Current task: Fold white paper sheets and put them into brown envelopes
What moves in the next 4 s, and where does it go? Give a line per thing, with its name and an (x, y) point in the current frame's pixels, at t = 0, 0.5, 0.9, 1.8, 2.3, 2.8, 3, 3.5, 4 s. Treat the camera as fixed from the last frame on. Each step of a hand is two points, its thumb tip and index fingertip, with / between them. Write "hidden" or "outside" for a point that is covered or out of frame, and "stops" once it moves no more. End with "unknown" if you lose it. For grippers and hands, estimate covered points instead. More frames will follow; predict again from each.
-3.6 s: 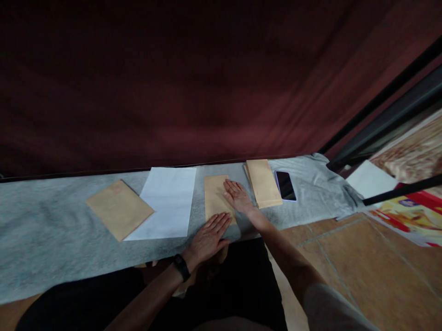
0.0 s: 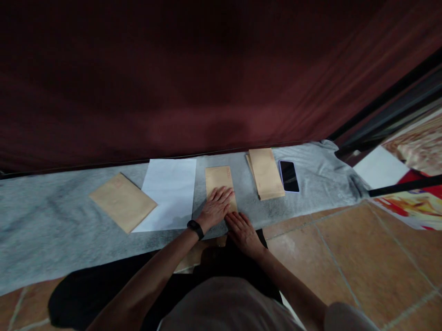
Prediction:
brown envelope: (220, 189) (220, 189) (220, 189) (220, 189) (220, 189) (219, 191) (220, 190) (264, 165) (279, 152)
left hand: (228, 205)/(235, 194) (222, 222)/(228, 207) (214, 232)/(215, 216) (215, 237)/(216, 220) (211, 217)/(209, 208) (215, 215)/(214, 214) (219, 214)/(217, 214) (220, 217)/(219, 216) (220, 222)/(219, 221)
right hand: (231, 232)/(224, 218) (234, 233)/(227, 220) (239, 231)/(231, 219) (234, 226)/(233, 211) (232, 224)/(231, 210) (231, 221)/(228, 207) (232, 217)/(228, 203) (272, 189)/(269, 195) (289, 184)/(284, 176)

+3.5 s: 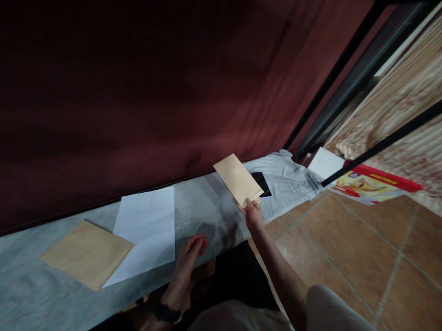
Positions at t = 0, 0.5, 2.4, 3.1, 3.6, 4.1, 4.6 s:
brown envelope: (238, 179) (247, 166) (244, 187) stops
white paper sheet: (144, 234) (144, 234) (183, 223) (198, 217) (198, 218) stops
left hand: (204, 237)/(204, 237) (205, 242)/(205, 243) (208, 250)/(211, 243) (200, 244)/(200, 228) (183, 246)/(177, 231) (194, 209)/(191, 197) (173, 213)/(167, 204)
right hand: (247, 198)/(246, 204) (259, 191)/(255, 185) unknown

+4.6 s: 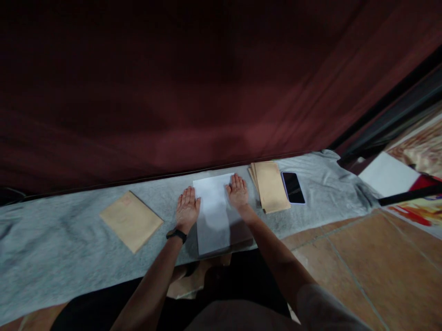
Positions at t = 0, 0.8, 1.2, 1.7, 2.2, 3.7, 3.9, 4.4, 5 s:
white paper sheet: (220, 211) (219, 212) (219, 219) (218, 213) (217, 206) (215, 219) stops
left hand: (198, 200)/(193, 189) (202, 240)/(199, 233) (193, 250)/(191, 239) (193, 241)/(197, 236) (193, 228)/(197, 224) (192, 207)/(192, 207) (198, 212)/(192, 202) (193, 215)/(189, 207) (195, 256)/(206, 248)
right hand: (227, 186)/(232, 177) (238, 241)/(237, 223) (249, 246)/(236, 236) (241, 237)/(235, 229) (241, 220)/(236, 215) (239, 206)/(240, 193) (238, 211)/(237, 197) (235, 238)/(232, 222) (246, 243)/(235, 240)

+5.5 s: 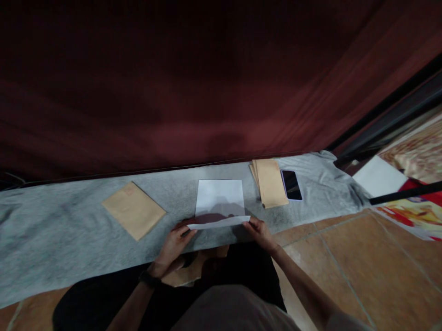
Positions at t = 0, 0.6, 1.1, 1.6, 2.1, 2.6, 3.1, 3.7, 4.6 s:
left hand: (195, 231)/(197, 228) (198, 204)/(197, 209) (198, 197)/(198, 200) (200, 195)/(196, 199) (200, 195)/(196, 197) (221, 200)/(220, 189) (214, 200)/(213, 188) (200, 201)/(194, 192) (217, 212)/(214, 200)
right hand: (243, 224)/(239, 224) (240, 205)/(240, 207) (240, 199)/(242, 201) (235, 196)/(236, 189) (222, 203)/(225, 191) (225, 202)/(225, 191) (215, 197)/(217, 187) (225, 198)/(228, 187) (216, 212)/(214, 199)

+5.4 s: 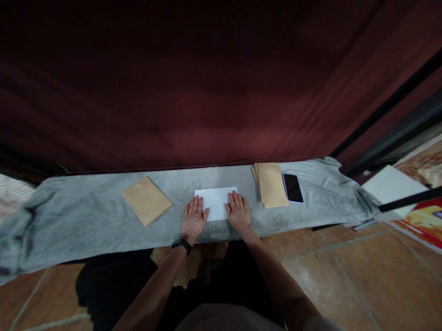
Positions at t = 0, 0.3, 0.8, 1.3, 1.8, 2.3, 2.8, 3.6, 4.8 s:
left hand: (207, 210)/(202, 199) (207, 210)/(202, 199) (213, 206)/(211, 194) (212, 204)/(210, 192) (202, 206)/(197, 195) (218, 208)/(219, 195) (219, 212)/(218, 199) (215, 211)/(213, 198) (215, 202)/(214, 189)
right hand: (227, 206)/(230, 194) (227, 205)/(230, 194) (223, 201)/(224, 190) (224, 202)/(226, 191) (235, 200)/(238, 189) (219, 206)/(220, 196) (231, 206)/(231, 194) (225, 211)/(226, 198) (218, 201)/(217, 191)

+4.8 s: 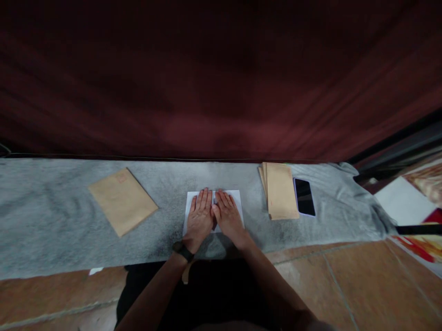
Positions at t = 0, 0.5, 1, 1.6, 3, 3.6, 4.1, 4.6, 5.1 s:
white paper sheet: (213, 211) (213, 211) (214, 212) (213, 211) (220, 219) (211, 212) stops
left hand: (211, 208)/(212, 192) (202, 210)/(199, 194) (192, 213)/(185, 198) (206, 233)/(203, 215) (216, 237)/(215, 214) (213, 228)/(216, 229) (219, 225)/(216, 208) (204, 224)/(197, 207) (193, 227)/(187, 209)
right hand: (215, 208)/(216, 195) (225, 206)/(227, 192) (237, 207)/(242, 194) (231, 225)/(233, 209) (240, 191)/(234, 192) (230, 217)/(223, 208) (214, 224)/(211, 207) (230, 219)/(231, 204) (242, 220)/(244, 205)

